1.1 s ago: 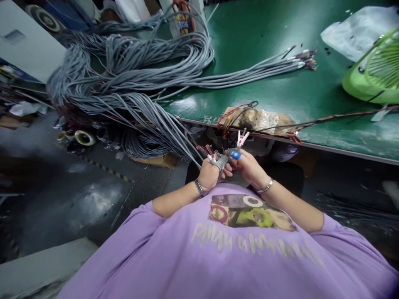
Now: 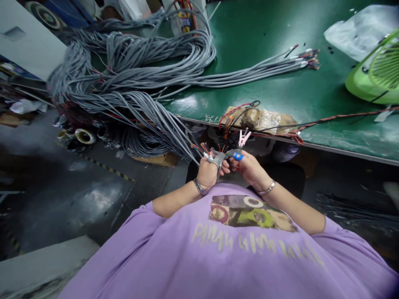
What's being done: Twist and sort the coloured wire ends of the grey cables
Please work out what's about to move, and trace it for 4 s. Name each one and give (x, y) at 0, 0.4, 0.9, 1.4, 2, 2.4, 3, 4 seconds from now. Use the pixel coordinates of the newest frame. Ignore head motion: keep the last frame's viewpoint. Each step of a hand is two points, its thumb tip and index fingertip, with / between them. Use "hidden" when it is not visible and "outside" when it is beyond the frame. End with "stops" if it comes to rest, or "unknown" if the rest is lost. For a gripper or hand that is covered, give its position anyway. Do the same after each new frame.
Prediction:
left hand: (227, 152)/(223, 158) (228, 152)/(223, 159) (230, 151)/(225, 158) (242, 152)/(234, 158) (242, 155)/(234, 161) (240, 154)/(233, 161) stops
right hand: (233, 153)/(233, 156) (230, 153)/(234, 155) (250, 139)/(246, 147) (252, 125)/(238, 139) (255, 123)/(239, 137) (247, 132)/(240, 139) (249, 128)/(241, 138) (250, 129)/(241, 137)

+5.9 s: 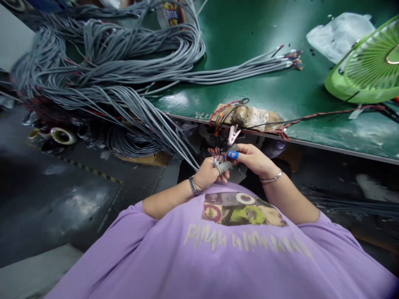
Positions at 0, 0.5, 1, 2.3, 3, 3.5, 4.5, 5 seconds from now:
left hand: (235, 163)/(227, 171) (228, 156)/(224, 164) (222, 151)/(219, 159) (229, 150)/(224, 157) (228, 146)/(224, 153) (227, 148)/(224, 155) (229, 155)/(227, 157) (232, 175)/(229, 165)
right hand: (229, 155)/(230, 158) (224, 153)/(228, 155) (227, 150)/(232, 155) (247, 122)/(231, 137) (240, 124)/(229, 135) (245, 123)/(231, 135) (252, 153)/(250, 153) (217, 167)/(218, 162)

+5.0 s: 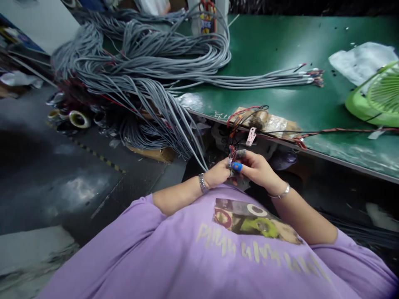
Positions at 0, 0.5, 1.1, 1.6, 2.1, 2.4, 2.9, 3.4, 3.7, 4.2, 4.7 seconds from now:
bundle of grey cables with coloured wire ends: (178, 123) (181, 119) (181, 118) (181, 119) (182, 120) (182, 120) (181, 118) (181, 118) (182, 118) (185, 120) (185, 118)
left hand: (244, 176)/(241, 166) (243, 163)/(236, 165) (239, 156)/(232, 161) (240, 161)/(231, 163) (244, 170)/(235, 170) (241, 160)/(233, 168) (238, 156)/(233, 165) (237, 157)/(232, 166) (236, 157)/(230, 166) (242, 166)/(232, 174) (243, 172)/(232, 177)
right hand: (231, 165)/(232, 161) (240, 158)/(240, 155) (238, 156)/(240, 158) (233, 157)/(237, 155) (231, 160)/(232, 161) (233, 153)/(236, 156) (236, 153)/(239, 157) (239, 151)/(240, 155) (240, 152)/(242, 157) (243, 155)/(237, 155) (237, 157)/(236, 156)

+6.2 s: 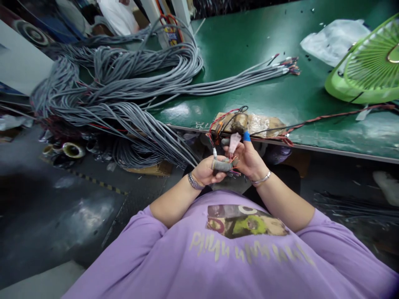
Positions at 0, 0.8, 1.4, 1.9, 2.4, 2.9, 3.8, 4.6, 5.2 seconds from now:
left hand: (232, 166)/(229, 167) (234, 161)/(228, 167) (234, 164)/(227, 171) (233, 167)/(225, 174) (237, 171)/(228, 178) (232, 166)/(225, 175) (228, 159)/(223, 167) (228, 163)/(223, 172) (227, 161)/(223, 167)
right hand: (246, 128)/(228, 143) (243, 129)/(227, 143) (249, 128)/(230, 142) (228, 164)/(230, 159) (238, 151)/(242, 154) (229, 160)/(228, 161) (244, 136)/(236, 150) (227, 160)/(229, 159) (243, 136)/(233, 148)

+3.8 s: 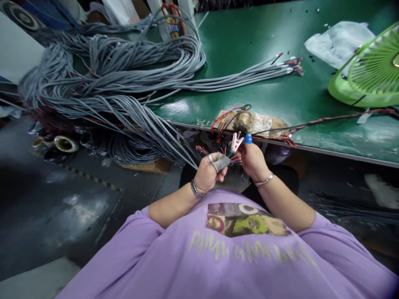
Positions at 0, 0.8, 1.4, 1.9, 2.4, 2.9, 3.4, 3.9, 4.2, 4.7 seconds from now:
right hand: (246, 135)/(238, 149) (228, 159)/(231, 159) (245, 136)/(235, 147) (245, 127)/(233, 142) (250, 130)/(233, 143) (242, 132)/(235, 142) (241, 129)/(233, 140) (249, 129)/(234, 143) (244, 131)/(233, 140) (245, 128)/(232, 140)

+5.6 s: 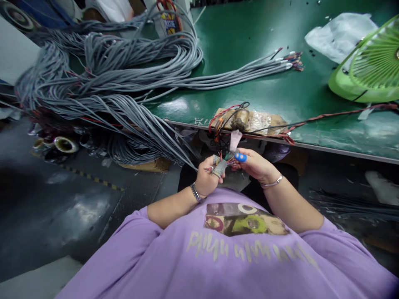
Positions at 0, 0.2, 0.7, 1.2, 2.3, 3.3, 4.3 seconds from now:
left hand: (228, 161)/(223, 167) (230, 163)/(225, 170) (234, 167)/(228, 173) (236, 166)/(230, 173) (227, 163)/(224, 171) (220, 159)/(218, 165) (220, 159)/(218, 167)
right hand: (236, 155)/(230, 159) (233, 161)/(232, 160) (231, 159)/(231, 161) (226, 159)/(230, 160) (220, 159)/(225, 161) stops

